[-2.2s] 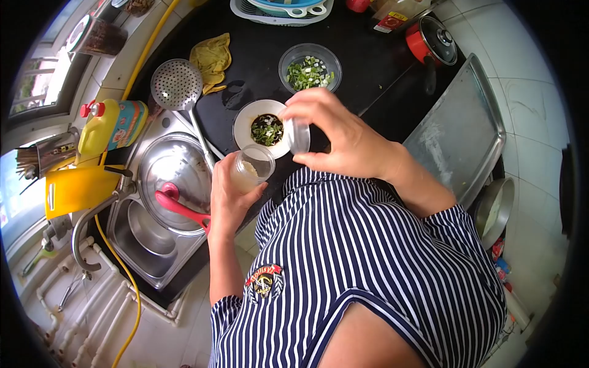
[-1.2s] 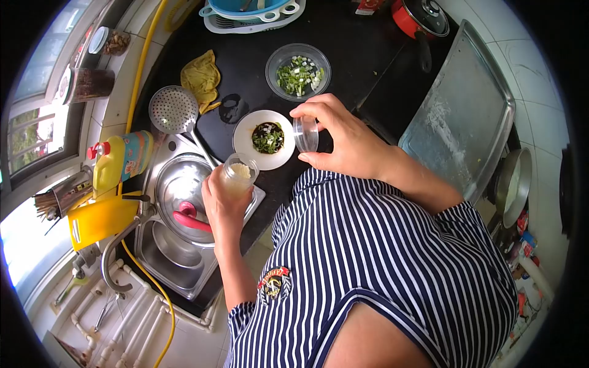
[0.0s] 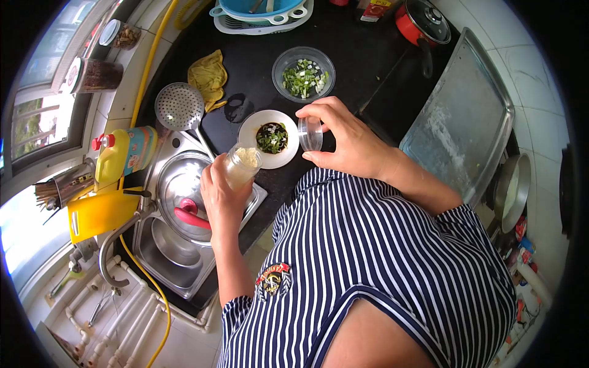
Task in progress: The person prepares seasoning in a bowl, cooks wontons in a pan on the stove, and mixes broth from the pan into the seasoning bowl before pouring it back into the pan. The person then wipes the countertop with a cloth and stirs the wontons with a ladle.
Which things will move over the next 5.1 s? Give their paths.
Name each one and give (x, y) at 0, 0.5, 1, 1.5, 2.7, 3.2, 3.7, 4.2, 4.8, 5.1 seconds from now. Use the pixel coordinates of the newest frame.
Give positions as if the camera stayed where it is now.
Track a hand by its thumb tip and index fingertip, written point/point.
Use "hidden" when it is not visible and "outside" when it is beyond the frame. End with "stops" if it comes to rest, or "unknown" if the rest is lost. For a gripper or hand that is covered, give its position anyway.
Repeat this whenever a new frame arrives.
small clear jar of pale seasoning: (242, 166) (243, 166) (243, 166) (243, 164) (291, 149) (375, 41) (380, 40) stops
clear plastic jar lid: (310, 133) (310, 135) (308, 137) (307, 137) (309, 143) (364, 65) (386, 34) stops
left hand: (247, 181)/(224, 155) (247, 179)/(226, 154) (248, 181)/(225, 156) (253, 180)/(225, 155) (305, 164)/(280, 118) (259, 142)/(222, 116) (246, 169)/(213, 156) unknown
right hand: (311, 155)/(301, 113) (312, 155)/(302, 114) (310, 157)/(300, 116) (308, 158)/(297, 117) (312, 163)/(278, 118) (376, 43)/(380, 22) outside unknown

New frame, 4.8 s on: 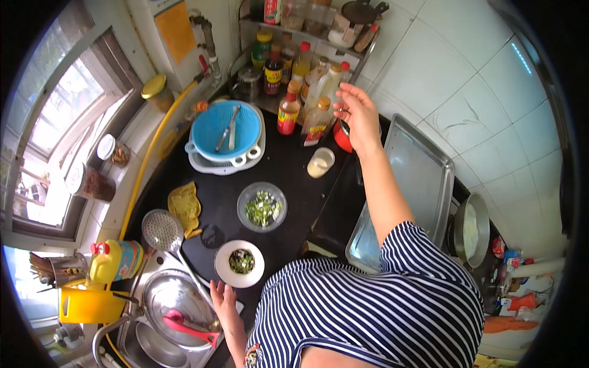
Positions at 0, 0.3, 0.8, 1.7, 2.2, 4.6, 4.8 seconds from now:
white bowl of sauce and scallions: (239, 263) (239, 262) (238, 262) (237, 258) (227, 246) stops
dark bottle with red flip cap and red label: hidden hidden hidden hidden hidden (216, 11) (184, 166)
left hand: (226, 286)/(212, 281) (228, 284)/(222, 276) (224, 281)/(218, 274) (226, 277)/(220, 269) (216, 263)/(211, 255) (189, 250)/(182, 239) (225, 241)/(165, 213)
right hand: (346, 92)/(341, 85) (347, 109)/(342, 103) (345, 115)/(341, 110) (295, 3)/(292, 6) (316, 13)/(314, 15) outside (191, 144)/(175, 124)

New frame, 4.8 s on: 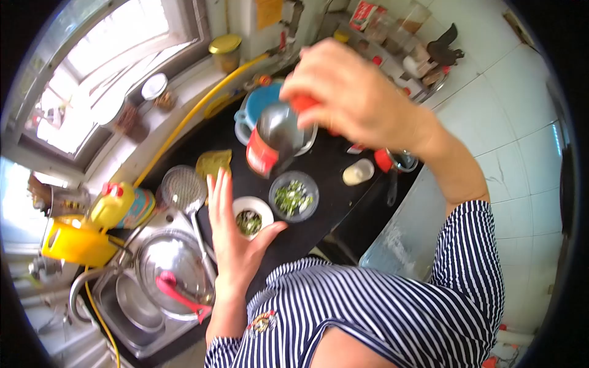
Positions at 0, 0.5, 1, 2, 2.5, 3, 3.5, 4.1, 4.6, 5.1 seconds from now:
dark bottle with red flip cap and red label: (278, 136) (247, 263) (257, 274) (232, 263) (236, 262) (236, 260) (236, 259) (234, 257) (255, 259) (250, 244)
left hand: (277, 222)/(227, 176) (258, 271)/(228, 248) (265, 283)/(247, 259) (244, 274)/(221, 252) (249, 273)/(228, 257) (247, 269)/(228, 254) (247, 269)/(228, 254) (248, 267)/(229, 246) (266, 271)/(240, 239) (264, 253)/(231, 223)
right hand: (303, 118)/(299, 93) (261, 257)/(253, 244) (272, 282)/(273, 263) (276, 276)/(270, 265) (279, 272)/(278, 266) (282, 272)/(283, 267) (283, 272)/(284, 268) (281, 268)/(283, 265) (263, 263)/(259, 230) (254, 255)/(256, 223)

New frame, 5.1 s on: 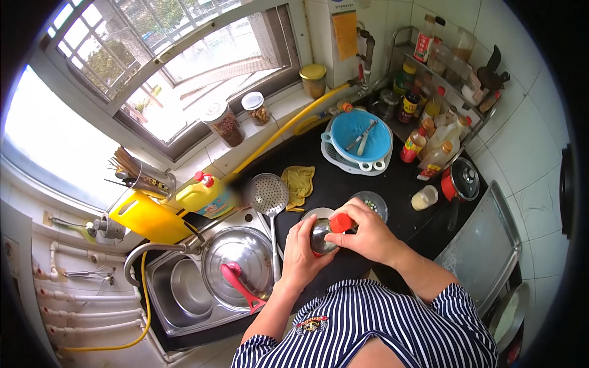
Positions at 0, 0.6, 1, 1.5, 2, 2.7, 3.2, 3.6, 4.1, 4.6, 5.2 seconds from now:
white bowl of sauce and scallions: (318, 224) (318, 224) (318, 224) (318, 224) (318, 224) (318, 224) (322, 229) (319, 233) (325, 255) (388, 349) outside
dark bottle with red flip cap and red label: (325, 236) (386, 56) (404, 33) (404, 39) (408, 38) (391, 31) (391, 31) (391, 31) hidden hidden hidden
left hand: (334, 248)/(313, 214) (294, 245)/(268, 223) (286, 249)/(270, 231) (288, 246)/(273, 228) (289, 242)/(274, 223) (305, 250)/(297, 243) (315, 245)/(304, 233) (313, 251)/(304, 233) (311, 270)/(311, 253) (374, 361)/(384, 345) outside
right hand: (329, 241)/(335, 216) (386, 42)/(398, 34) (399, 15)/(412, 13) (403, 15)/(410, 16) (412, 18)/(415, 15) (344, 124)/(333, 110) (350, 217)/(346, 209) (349, 233)/(345, 227) (362, 295)/(361, 288) outside outside

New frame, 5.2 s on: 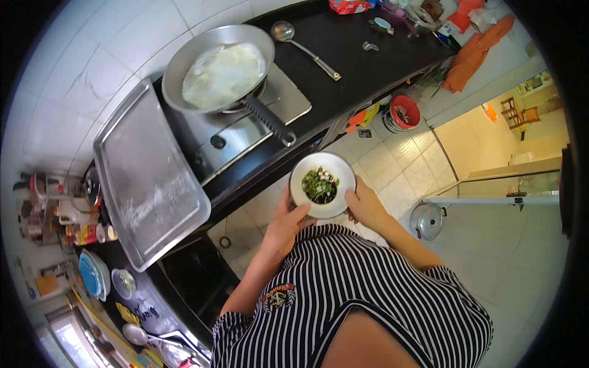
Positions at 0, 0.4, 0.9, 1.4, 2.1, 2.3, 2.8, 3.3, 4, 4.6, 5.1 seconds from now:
white bowl of sauce and scallions: (323, 185) (326, 85) (311, 65) stops
steel ladle with cream handle: (305, 50) (305, 50) (305, 50) (305, 50) (323, 29) (323, 19) outside (251, 22) (265, 28) (247, 50) (288, 33)
left hand: (309, 202)/(298, 182) (283, 165)/(280, 162) (312, 225)/(306, 226) (355, 227)/(348, 227) (352, 211)/(345, 210) (349, 206)/(343, 206) (363, 203)/(356, 205) (365, 204)/(358, 206) (358, 198)/(351, 200) (363, 200)/(357, 203) (359, 198)/(352, 200)
right hand: (348, 191)/(347, 178) (344, 95)/(340, 96) (329, 65)/(328, 69) (325, 49)/(315, 49) (351, 37)/(347, 39) (348, 10)/(346, 13) outside (274, 22)/(266, 18) (274, 3)/(272, 12) (282, 44)/(276, 43) (330, 21)/(328, 21)

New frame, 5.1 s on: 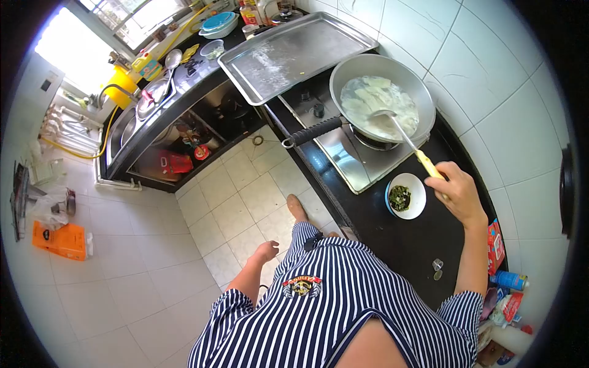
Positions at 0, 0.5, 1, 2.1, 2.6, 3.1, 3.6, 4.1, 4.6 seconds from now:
steel ladle with cream handle: (407, 140) (414, 154) (411, 112) (427, 153) (396, 123) (419, 117) (427, 144) (414, 131) (440, 103)
left hand: (277, 250)/(277, 244) (279, 249)/(279, 243) (276, 253)/(276, 248) (277, 248)/(278, 242) (275, 251)/(277, 245) (275, 253)/(275, 247) (280, 250)/(280, 244) (278, 252)/(278, 246) (260, 252)/(260, 248)
right hand: (437, 189)/(433, 182) (442, 205)/(438, 195) (425, 152)/(423, 143) (450, 201)/(448, 194) (409, 163)/(407, 155) (427, 150)/(426, 142) (438, 194)/(438, 186) (423, 171)/(421, 163) (460, 154)/(462, 144)

